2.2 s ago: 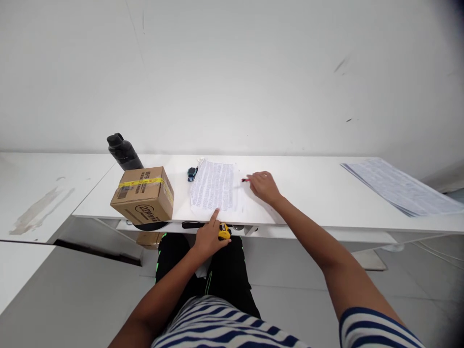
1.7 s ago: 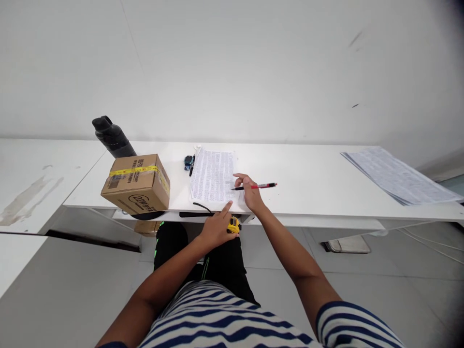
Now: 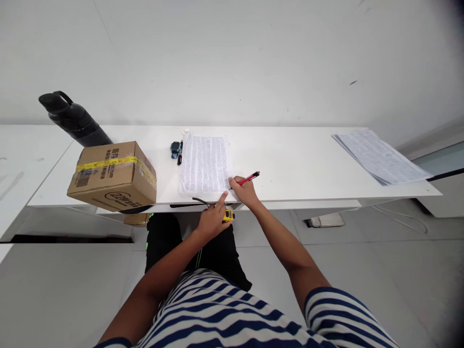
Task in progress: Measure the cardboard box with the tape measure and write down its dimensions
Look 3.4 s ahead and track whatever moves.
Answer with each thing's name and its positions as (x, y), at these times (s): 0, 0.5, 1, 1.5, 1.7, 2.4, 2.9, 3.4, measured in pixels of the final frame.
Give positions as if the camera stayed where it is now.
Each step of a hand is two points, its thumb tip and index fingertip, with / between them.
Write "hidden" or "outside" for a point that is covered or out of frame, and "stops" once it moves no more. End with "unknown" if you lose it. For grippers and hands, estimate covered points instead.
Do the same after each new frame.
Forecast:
yellow tape measure: (228, 215) (228, 215) (228, 214) (229, 215) (231, 219) (135, 237) (134, 200) (142, 160)
red pen: (245, 180) (246, 181) (247, 181) (250, 181) (245, 181) (216, 175) stops
left hand: (229, 222)/(225, 213) (229, 223)/(225, 213) (229, 222)/(224, 213) (230, 224)/(225, 213) (236, 230)/(228, 216) (101, 246)/(134, 222) (38, 222)/(38, 225) (89, 177)/(87, 186)
right hand: (229, 180)/(239, 189) (229, 180)/(239, 189) (231, 179)/(241, 189) (234, 174)/(237, 185) (237, 172)/(236, 170) (134, 253)/(134, 219) (145, 209)/(128, 185) (140, 172)/(134, 148)

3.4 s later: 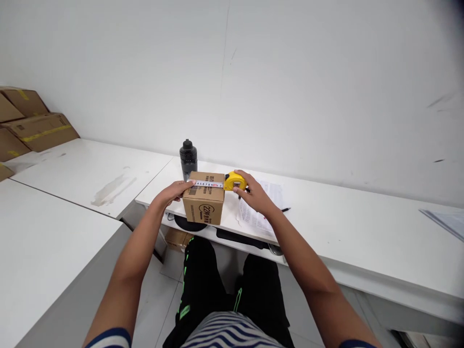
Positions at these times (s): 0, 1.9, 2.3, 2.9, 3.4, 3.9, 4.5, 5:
yellow tape measure: (235, 182) (256, 238) (293, 251) (295, 253) stops
red pen: (283, 210) (283, 210) (283, 210) (323, 213) (317, 215) stops
left hand: (197, 184)/(189, 190) (265, 258)/(259, 233) (302, 259)/(289, 243) (294, 261)/(292, 247) (289, 258)/(291, 250) stops
right hand: (234, 189)/(233, 173) (245, 255)/(263, 234) (298, 206)/(294, 197) (303, 208)/(303, 211) (300, 213)/(297, 217) (300, 215)/(297, 220) stops

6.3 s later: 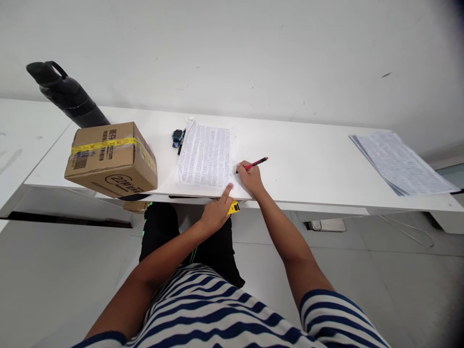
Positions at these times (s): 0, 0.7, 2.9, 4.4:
yellow tape measure: (233, 207) (234, 207) (166, 194) (150, 175)
red pen: (252, 165) (252, 165) (242, 168) (227, 125)
sheet of paper covered in writing: (207, 156) (207, 156) hidden (280, 148)
left hand: (226, 211)/(229, 203) (226, 211)/(229, 203) (168, 191)/(162, 190) (132, 234)/(115, 229)

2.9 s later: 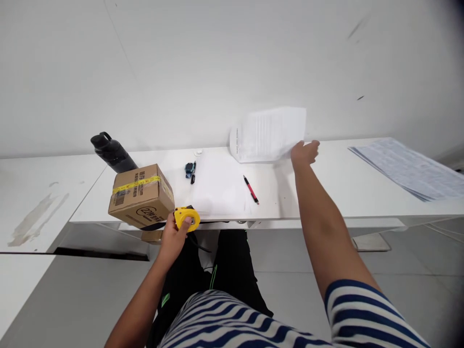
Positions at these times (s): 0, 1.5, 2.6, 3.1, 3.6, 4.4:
yellow tape measure: (187, 218) (171, 203) (171, 203) (171, 203) (171, 203) (170, 214)
red pen: (251, 189) (233, 153) (257, 153) (248, 161) (246, 185) (223, 196)
small cardboard box with yellow tape: (141, 197) (141, 197) (141, 197) (141, 197) (141, 197) (113, 200)
stack of blank white paper: (220, 186) (220, 186) (224, 187) (231, 196) (235, 218) (226, 227)
left hand: (188, 216)/(183, 215) (159, 259)/(144, 255) (234, 161)/(232, 154) (239, 163)/(235, 161) (154, 236)/(151, 226) (125, 210)/(112, 193)

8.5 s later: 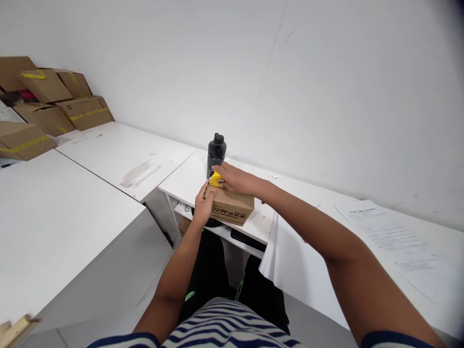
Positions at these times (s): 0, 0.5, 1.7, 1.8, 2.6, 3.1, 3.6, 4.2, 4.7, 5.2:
yellow tape measure: (217, 179) (270, 193) (278, 220) (275, 232) (289, 230) stops
red pen: (309, 223) (309, 223) (309, 223) (309, 223) (294, 187) (304, 196) (301, 197) (303, 197) (304, 198) (291, 200)
left hand: (214, 190)/(210, 180) (213, 188)/(211, 178) (270, 230)/(261, 214) (279, 231)/(270, 221) (303, 227)/(293, 224) (301, 229)/(294, 224) (302, 228)/(294, 224) (301, 228)/(293, 224) (302, 228)/(293, 224) (300, 227)/(289, 224)
right hand: (222, 185)/(211, 173) (273, 197)/(262, 182) (286, 227)/(286, 207) (291, 240)/(284, 222) (292, 190)/(289, 189) (289, 189)/(291, 199) (286, 193)/(290, 202) (286, 193)/(289, 202) (287, 192)/(289, 202) (290, 194)/(285, 191)

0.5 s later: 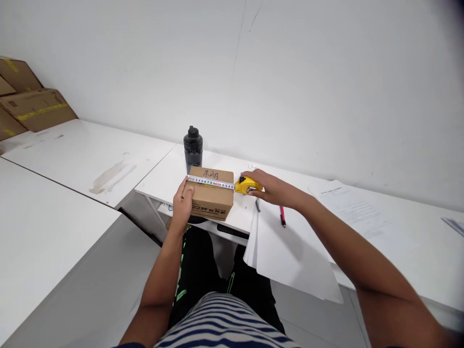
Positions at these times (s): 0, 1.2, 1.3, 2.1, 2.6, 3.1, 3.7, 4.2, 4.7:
yellow tape measure: (247, 186) (256, 212) (254, 225) (268, 219) stops
red pen: (282, 215) (282, 215) (282, 215) (267, 178) (278, 186) (276, 186) (277, 186) (279, 187) (269, 190)
left hand: (191, 187)/(188, 176) (248, 225)/(240, 208) (257, 224)/(249, 214) (280, 215)/(272, 212) (279, 217)/(273, 212) (280, 216)/(273, 213) (279, 217)/(272, 213) (280, 216)/(272, 213) (277, 216)/(268, 214)
right hand: (250, 190)/(240, 176) (263, 219)/(263, 199) (269, 231)/(262, 214) (270, 180)/(267, 179) (267, 179)/(269, 188) (264, 183)/(269, 191) (265, 183)/(268, 191) (265, 182)/(268, 191) (268, 184)/(264, 181)

